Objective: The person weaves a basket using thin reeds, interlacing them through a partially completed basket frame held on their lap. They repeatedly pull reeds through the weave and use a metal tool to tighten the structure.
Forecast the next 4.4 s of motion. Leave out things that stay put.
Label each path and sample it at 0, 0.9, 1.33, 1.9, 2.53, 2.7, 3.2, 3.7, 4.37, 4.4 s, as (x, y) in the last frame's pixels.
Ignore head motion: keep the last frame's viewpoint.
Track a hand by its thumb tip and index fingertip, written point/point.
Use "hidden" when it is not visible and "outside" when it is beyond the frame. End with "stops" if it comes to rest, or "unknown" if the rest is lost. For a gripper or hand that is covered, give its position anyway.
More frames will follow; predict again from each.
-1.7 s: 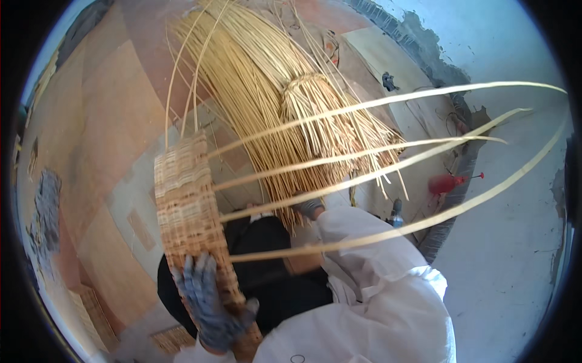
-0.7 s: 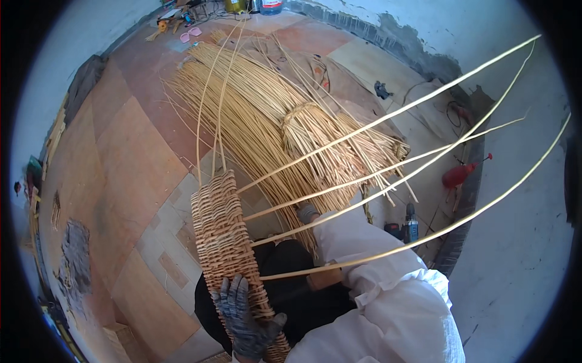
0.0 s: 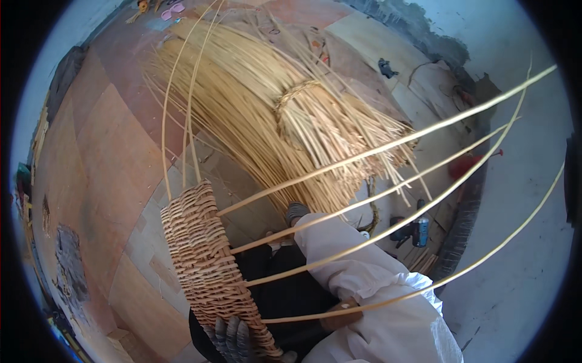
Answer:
woven wicker basket panel: (209, 268) (230, 322) (238, 334) (238, 334) (238, 334) (238, 334) (242, 335) (237, 324) (235, 320) (235, 319)
small bunch of reeds: hidden (545, 224) (149, 308) (124, 333) (142, 318) (136, 298) (161, 286) (182, 278) stops
long thin reed: hidden hidden hidden hidden hidden hidden (456, 299) (438, 288) (463, 305) (463, 299)
left hand: (294, 350)/(242, 321) (269, 322)/(233, 307) (208, 345)/(201, 317) outside/(236, 352) outside/(250, 346) (247, 362)/(244, 342) (241, 335)/(219, 322) (288, 351)/(244, 317) (295, 334)/(240, 307) (293, 334)/(239, 308)
right hand: (282, 197)/(285, 190) (521, 250)/(503, 272) outside outside/(154, 340) outside/(184, 339) (187, 358)/(202, 326) (389, 323)/(377, 316) (354, 318)/(342, 310) (320, 338)/(303, 327) (318, 331)/(301, 322)

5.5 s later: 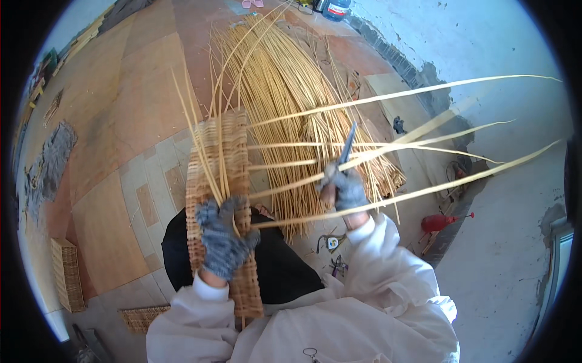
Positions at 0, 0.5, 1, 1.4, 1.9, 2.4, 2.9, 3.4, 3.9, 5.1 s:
woven wicker basket panel: (223, 204) (227, 206) (227, 205) (227, 205) (225, 208) (225, 202) (224, 207) (229, 216) (208, 231) (223, 214)
small bunch of reeds: (209, 159) (213, 163) (211, 167) (210, 166) (212, 168) (217, 167) (219, 164) (211, 159) (235, 160) (232, 165)
wooden-handled metal tool: (339, 163) (305, 255) (296, 262) (294, 261) (286, 249) (274, 241) (269, 249) (282, 230) (297, 236) (297, 236)
left hand: (253, 235)/(241, 201) (245, 275)/(231, 225) (250, 279)/(233, 226) (248, 280)/(231, 225) (246, 284)/(233, 228) (250, 283)/(237, 227) (251, 283)/(237, 228) (229, 232)/(218, 201) (251, 262)/(249, 231) (264, 266)/(240, 223)
right hand: (330, 168)/(329, 169) (320, 278)/(308, 248) (312, 281)/(297, 256) (310, 279)/(297, 257) (310, 261)/(289, 244) (307, 254)/(283, 241) (297, 258)/(271, 241) (295, 235)/(289, 215) (227, 197)/(221, 187) (318, 255)/(324, 248)

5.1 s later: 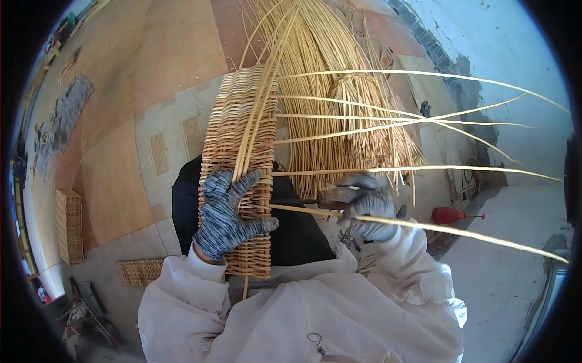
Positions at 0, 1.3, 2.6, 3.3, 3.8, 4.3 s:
woven wicker basket panel: (238, 166) (233, 147) (243, 148) (240, 147) (245, 154) (241, 158)
small bunch of reeds: (256, 113) (238, 99) (239, 124) (246, 120) (252, 119) (245, 108)
wooden-handled metal tool: (320, 200) (346, 215) (304, 222) (293, 217) (296, 223) (298, 200)
long thin reed: (418, 225) (433, 179) stops
left hand: (275, 229)/(256, 177) (264, 198)/(248, 153) (258, 241)/(250, 184) (261, 241)/(257, 185) (264, 241)/(260, 184) (251, 193)/(248, 160)
right hand: (336, 225)/(345, 218) (365, 232)/(355, 213) (334, 236)/(309, 220) (321, 224)/(300, 217) (312, 237)/(293, 214) (325, 218)/(296, 198)

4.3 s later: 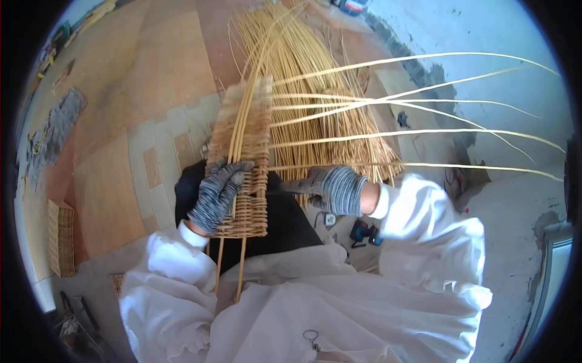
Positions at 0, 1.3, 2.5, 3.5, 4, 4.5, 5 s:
woven wicker basket panel: (240, 156) (233, 144) (241, 152) (241, 155) (238, 159) (223, 138) (235, 141)
small bunch of reeds: (243, 113) (285, 86) (251, 115) (248, 125) (250, 123) (234, 107) (244, 119)
wooden-handled metal tool: (289, 191) (311, 193) (311, 193) (295, 200) (315, 205) (332, 210) (300, 210)
long thin reed: hidden hidden (415, 203) (397, 211) (410, 138) (375, 157) (375, 157)
left hand: (249, 186)/(246, 157) (264, 191)/(271, 189) (261, 220)/(246, 167) (265, 221)/(253, 170) (272, 218)/(254, 165) (260, 200)/(243, 147) (258, 224)/(249, 165)
right hand: (314, 205)/(288, 188) (277, 129)/(261, 122) (355, 211)/(350, 204) (325, 217)/(316, 212) (304, 206)/(300, 197) (357, 231)/(344, 218) (322, 226)/(308, 208)

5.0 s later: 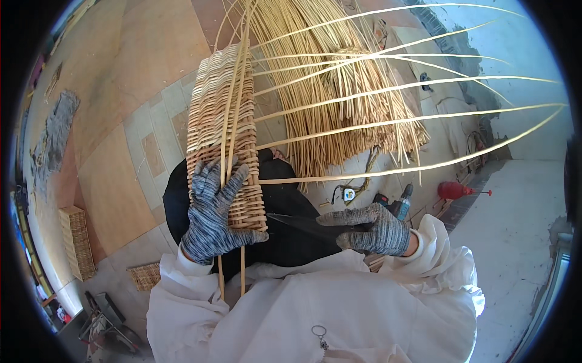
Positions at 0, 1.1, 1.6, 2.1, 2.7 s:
woven wicker basket panel: (224, 141) (217, 136) (216, 131) (218, 137) (220, 144)
wooden-handled metal tool: (314, 227) (304, 211) (293, 206) (296, 213) (293, 185)
right hand: (340, 243)/(323, 223) (329, 217)/(306, 201) (320, 210)/(299, 199) (314, 219)/(298, 207) (325, 195)/(298, 180)

